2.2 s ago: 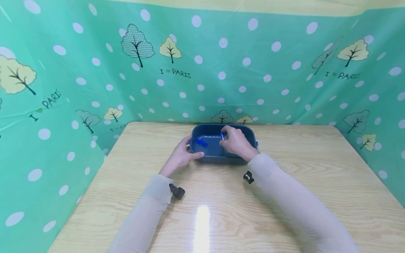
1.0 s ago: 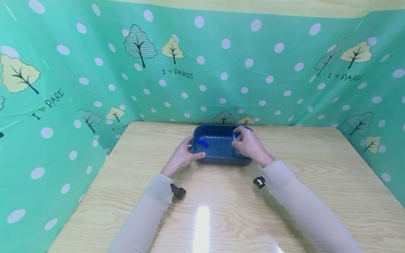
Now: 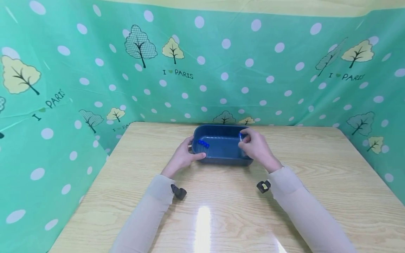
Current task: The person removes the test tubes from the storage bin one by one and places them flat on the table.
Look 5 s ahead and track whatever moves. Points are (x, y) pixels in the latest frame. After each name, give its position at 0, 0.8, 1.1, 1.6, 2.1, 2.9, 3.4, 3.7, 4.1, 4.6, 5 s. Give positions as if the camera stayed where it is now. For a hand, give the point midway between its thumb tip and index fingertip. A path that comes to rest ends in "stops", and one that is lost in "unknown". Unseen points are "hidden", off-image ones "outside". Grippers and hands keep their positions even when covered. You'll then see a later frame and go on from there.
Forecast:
clear test tube with blue cap: (242, 143) (248, 143) (250, 142) (254, 142) (257, 142) (262, 143) (263, 146) (264, 148) stops
right hand: (239, 138) (246, 137) (249, 137) (253, 137) (256, 137) (262, 136) (263, 139) (264, 141) (264, 142) stops

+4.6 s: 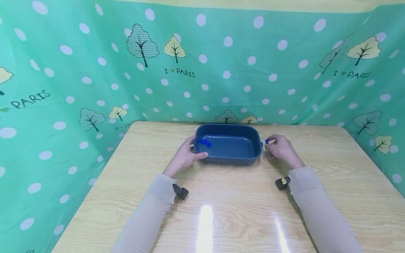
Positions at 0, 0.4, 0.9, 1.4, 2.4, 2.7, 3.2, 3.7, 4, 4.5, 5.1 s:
right hand: (266, 142) (267, 144) (266, 144) (266, 145) (266, 143) (266, 143) (267, 143) (268, 141) (268, 140) (265, 136) (256, 133)

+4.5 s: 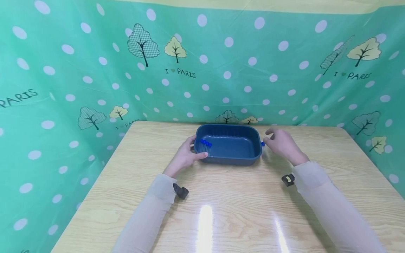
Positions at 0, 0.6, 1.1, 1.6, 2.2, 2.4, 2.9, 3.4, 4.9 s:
right hand: (265, 136) (256, 133) (247, 133) (240, 134) (232, 137) (229, 137) (224, 138) (217, 140) (207, 145)

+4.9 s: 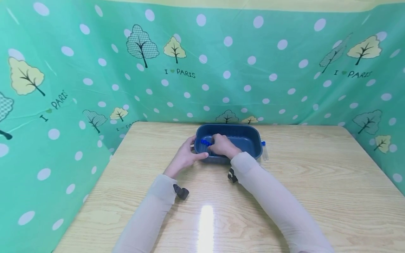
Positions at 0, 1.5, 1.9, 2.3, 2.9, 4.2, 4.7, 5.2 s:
clear test tube with blue cap: (209, 151) (210, 150) (211, 149) (211, 148) (212, 146) (219, 146) (222, 144) (226, 144)
right hand: (207, 145) (208, 148) (208, 147) (208, 144) (207, 138) (214, 137) (219, 135) (223, 136)

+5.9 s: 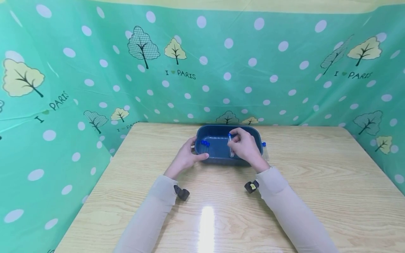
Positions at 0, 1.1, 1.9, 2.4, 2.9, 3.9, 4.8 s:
clear test tube with blue cap: (230, 145) (240, 145) (245, 143) (249, 143) (253, 141) (259, 141) (266, 142)
right hand: (228, 137) (238, 137) (243, 135) (246, 134) (252, 133) (259, 133) (265, 134)

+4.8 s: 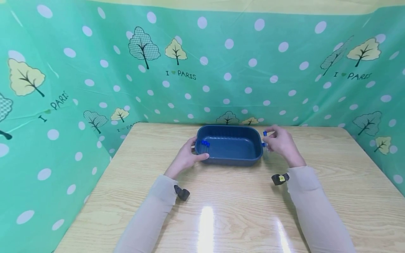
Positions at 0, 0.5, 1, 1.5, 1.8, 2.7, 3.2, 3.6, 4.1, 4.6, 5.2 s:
clear test tube with blue cap: (266, 143) (268, 145) (270, 148) (271, 150) stops
right hand: (265, 134) (268, 137) (269, 140) (270, 142) (270, 144) stops

